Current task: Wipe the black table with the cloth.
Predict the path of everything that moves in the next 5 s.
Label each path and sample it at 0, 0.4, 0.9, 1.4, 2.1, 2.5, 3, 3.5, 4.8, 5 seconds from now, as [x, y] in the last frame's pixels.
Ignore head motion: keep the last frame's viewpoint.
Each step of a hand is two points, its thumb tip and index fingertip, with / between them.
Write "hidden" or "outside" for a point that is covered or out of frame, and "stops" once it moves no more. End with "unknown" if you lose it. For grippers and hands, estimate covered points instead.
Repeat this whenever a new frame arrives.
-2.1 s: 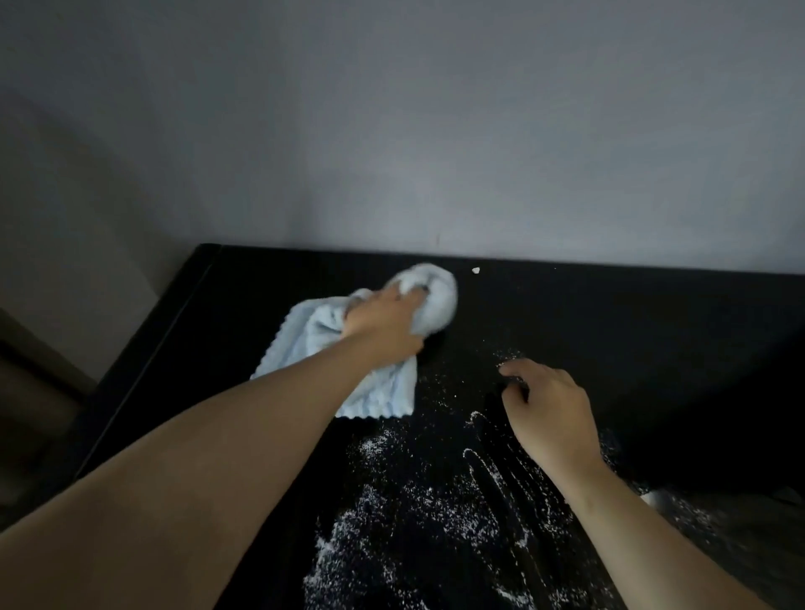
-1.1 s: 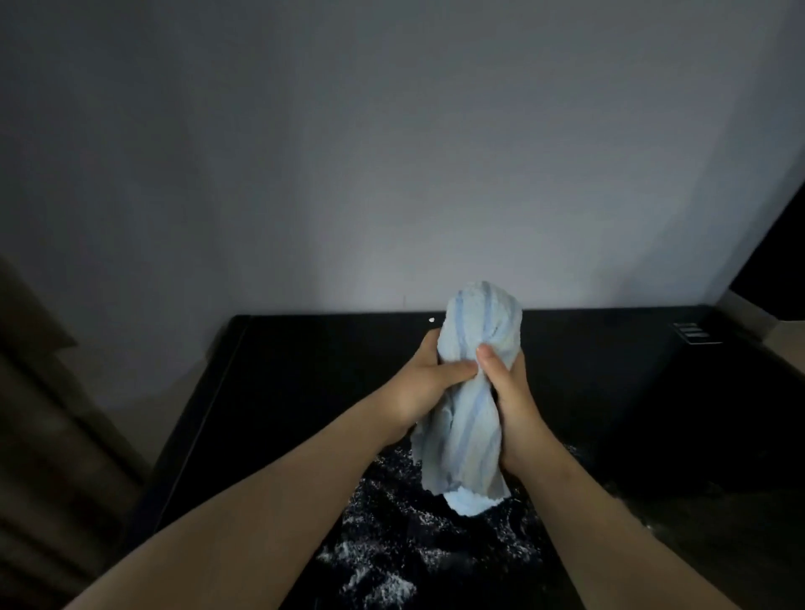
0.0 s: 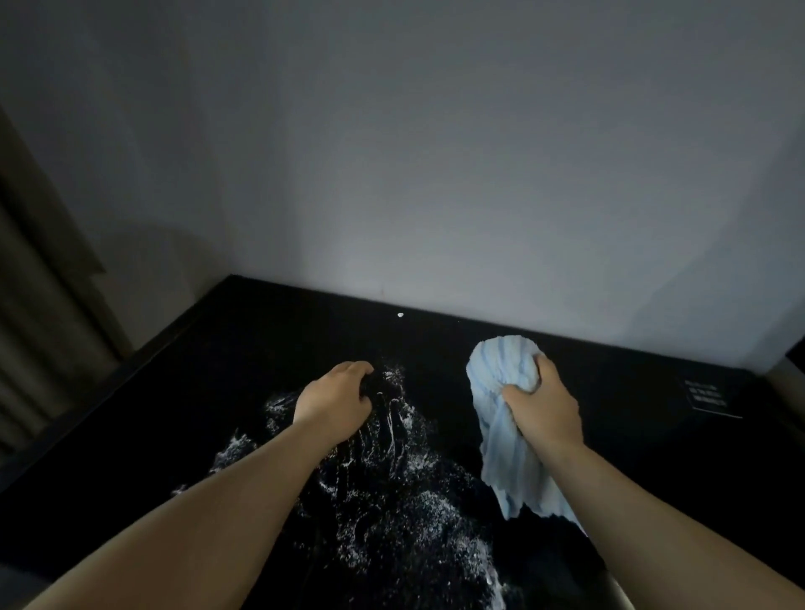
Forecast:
light blue cloth: [509, 421] [511, 366] [495, 343] [436, 320] [417, 320] [397, 308] [404, 327] [415, 364] [478, 351] [439, 364]
left hand: [365, 388]/[370, 355] [387, 364]/[377, 334] [368, 352]/[350, 333] [361, 353]/[334, 327] [350, 358]/[339, 327] [347, 361]/[337, 329] [321, 350]/[328, 356] [329, 354]/[328, 342] [347, 383]/[345, 360] [344, 383]/[345, 362]
right hand: [506, 384]/[527, 351] [507, 331]/[530, 310] [457, 326]/[474, 299] [423, 302]/[420, 284] [392, 308]/[384, 296] [380, 299]/[370, 284] [390, 315]/[379, 301] [396, 356]/[376, 341] [447, 332]/[451, 311] [401, 357]/[391, 339]

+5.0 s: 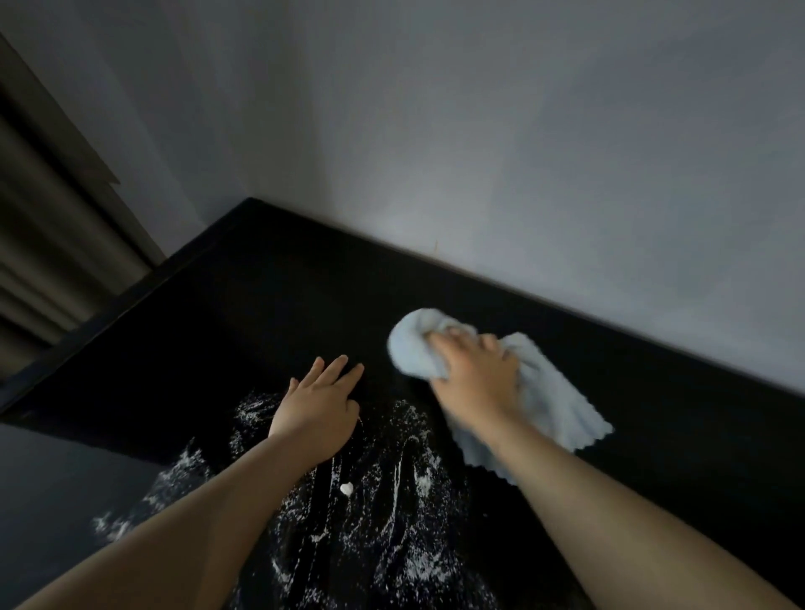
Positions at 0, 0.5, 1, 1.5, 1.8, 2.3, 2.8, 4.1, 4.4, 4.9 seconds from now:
light blue cloth: [497, 387] [503, 391] [484, 442] [402, 389] [371, 416] [348, 364] [339, 352] [214, 482] [185, 476] [177, 457]
left hand: [349, 393]/[360, 355] [338, 420]/[353, 383] [330, 459]/[349, 412] [203, 443]/[217, 397] [128, 469]/[118, 426] [125, 486]/[128, 430] [128, 488]/[130, 432] [64, 526]/[92, 461] [24, 539]/[38, 473] outside/[16, 513]
right hand: [440, 365]/[431, 332] [449, 370]/[437, 338] [426, 421]/[411, 371] [369, 358]/[378, 302] [318, 412]/[296, 363] [293, 356]/[292, 314] [294, 334]/[300, 295] [164, 508]/[121, 486] [120, 486]/[88, 446] [117, 468]/[92, 417]

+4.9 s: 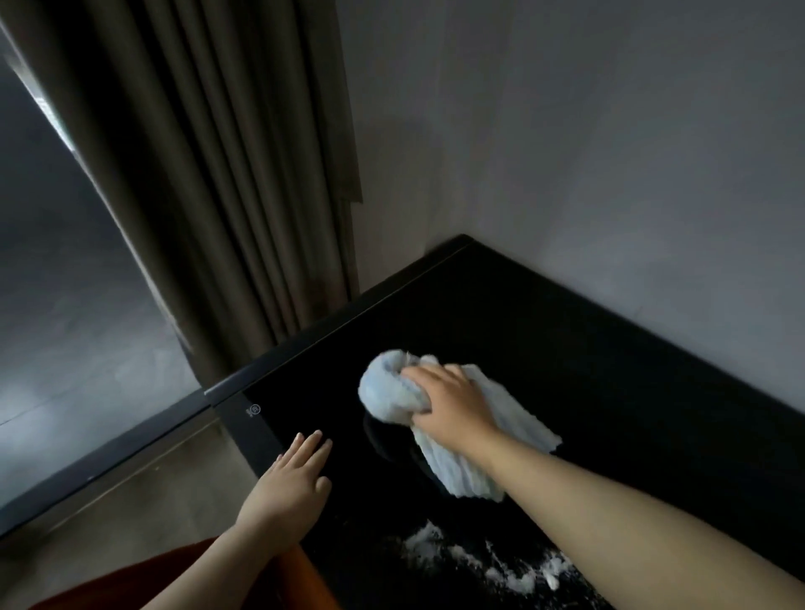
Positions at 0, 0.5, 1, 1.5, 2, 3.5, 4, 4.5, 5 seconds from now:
light blue cloth: [453, 418] [415, 462] [397, 508] [387, 365] [308, 434] [436, 393] [434, 422] [488, 453] [436, 421]
left hand: [323, 462]/[327, 421] [299, 467]/[304, 424] [277, 468]/[285, 427] [229, 428]/[226, 399] [204, 444]/[195, 406] [357, 490]/[335, 439] [347, 497]/[341, 435] [364, 517]/[359, 455] [297, 497]/[307, 449]
right hand: [412, 411]/[396, 369] [383, 464]/[356, 441] [389, 526]/[347, 514] [332, 355]/[347, 319] [248, 478]/[218, 458] [409, 393]/[388, 365] [416, 437]/[370, 432] [447, 459]/[428, 451] [412, 408]/[387, 383]

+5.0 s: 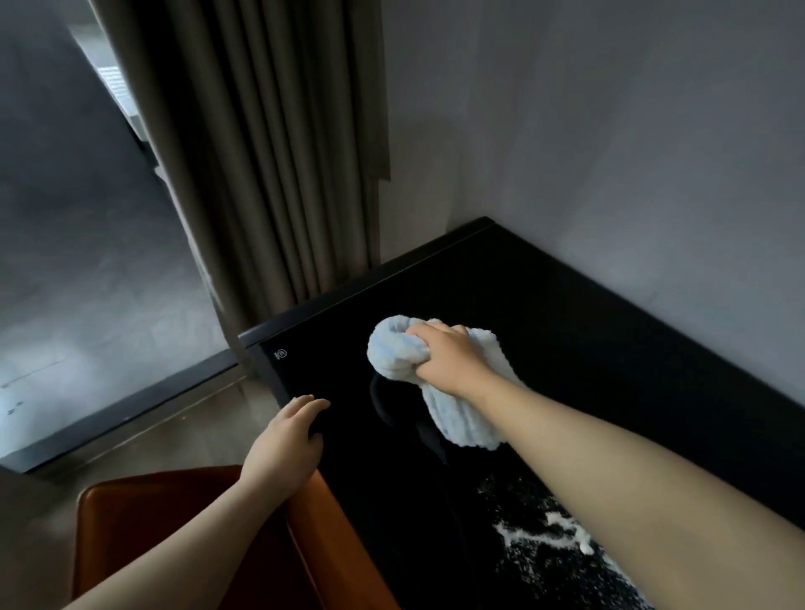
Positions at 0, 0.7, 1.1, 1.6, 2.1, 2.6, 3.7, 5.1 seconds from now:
light blue cloth: [443, 375] [365, 408] [499, 476] [582, 431] [642, 483] [638, 526] [686, 556] [646, 463]
left hand: [315, 425]/[327, 388] [271, 424]/[279, 393] [390, 463]/[395, 422] [467, 478]/[461, 425] [491, 492]/[476, 421] [511, 495]/[487, 417] [525, 492]/[501, 416] [492, 515]/[494, 452]
right hand: [422, 361]/[402, 339] [344, 418]/[301, 413] [482, 491]/[449, 503] [569, 429]/[529, 400] [615, 467]/[582, 427] [604, 512]/[574, 462] [634, 520]/[626, 473] [619, 428]/[626, 393]

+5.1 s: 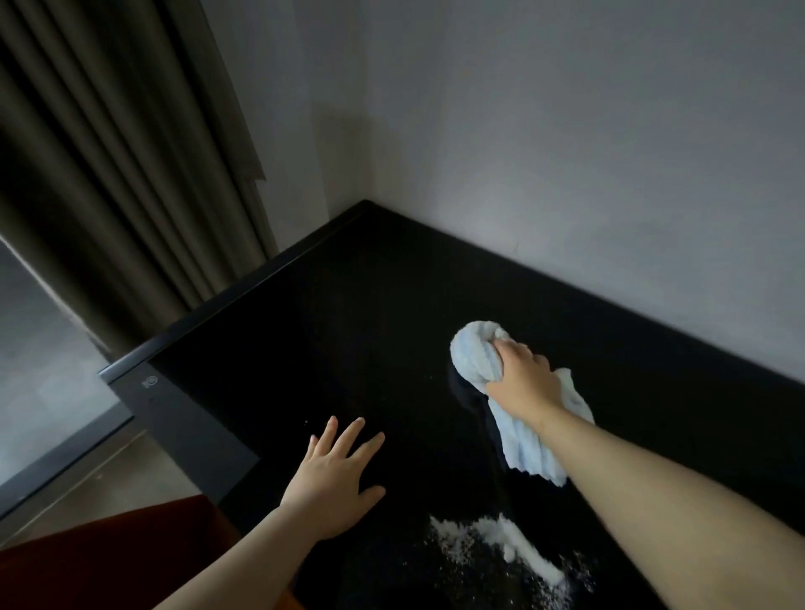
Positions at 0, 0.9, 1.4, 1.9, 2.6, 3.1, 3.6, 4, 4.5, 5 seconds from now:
light blue cloth: [516, 396] [416, 448] [350, 427] [333, 479] [353, 489] [507, 568] [553, 442] [575, 581] [536, 422] [648, 495]
left hand: [384, 481]/[382, 423] [271, 453]/[264, 413] [233, 475]/[247, 422] [211, 497]/[215, 438] [232, 518]/[257, 454] [385, 538]/[375, 484] [430, 530]/[401, 468] [444, 535]/[414, 456] [439, 546]/[420, 446] [434, 535]/[409, 461]
right hand: [489, 371]/[493, 339] [384, 460]/[367, 456] [317, 451]/[286, 432] [289, 496]/[250, 477] [339, 513]/[294, 518] [490, 601]/outside [521, 433]/[501, 396] [544, 574]/[519, 558] [492, 415]/[475, 383] [611, 480]/[592, 428]

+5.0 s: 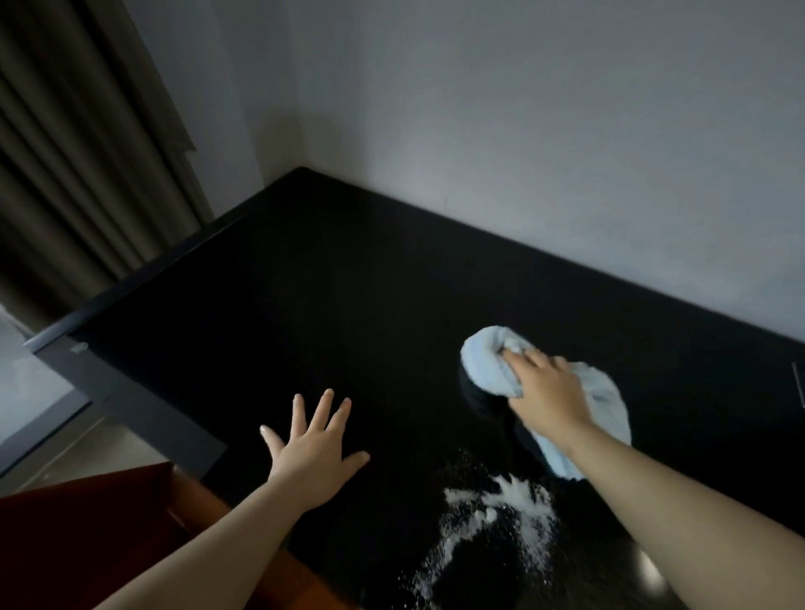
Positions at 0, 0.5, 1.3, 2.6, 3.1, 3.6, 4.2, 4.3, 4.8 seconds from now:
light blue cloth: [547, 394] [647, 493] outside [494, 546] [462, 499] [398, 387] [412, 530] [429, 462] [487, 548]
left hand: [367, 450]/[344, 392] [356, 467]/[363, 422] [364, 493]/[372, 442] [338, 504]/[365, 467] [284, 462]/[279, 414] [236, 438]/[237, 399] [303, 476]/[304, 421] [317, 489]/[321, 430] [345, 552]/[358, 489]
right hand: [518, 386]/[503, 347] [588, 476]/[614, 431] [525, 584]/[541, 514] [451, 517]/[429, 472] [438, 493]/[397, 456] [351, 377]/[366, 334] [398, 539]/[383, 548] [413, 466]/[396, 470] [451, 571]/[419, 535]

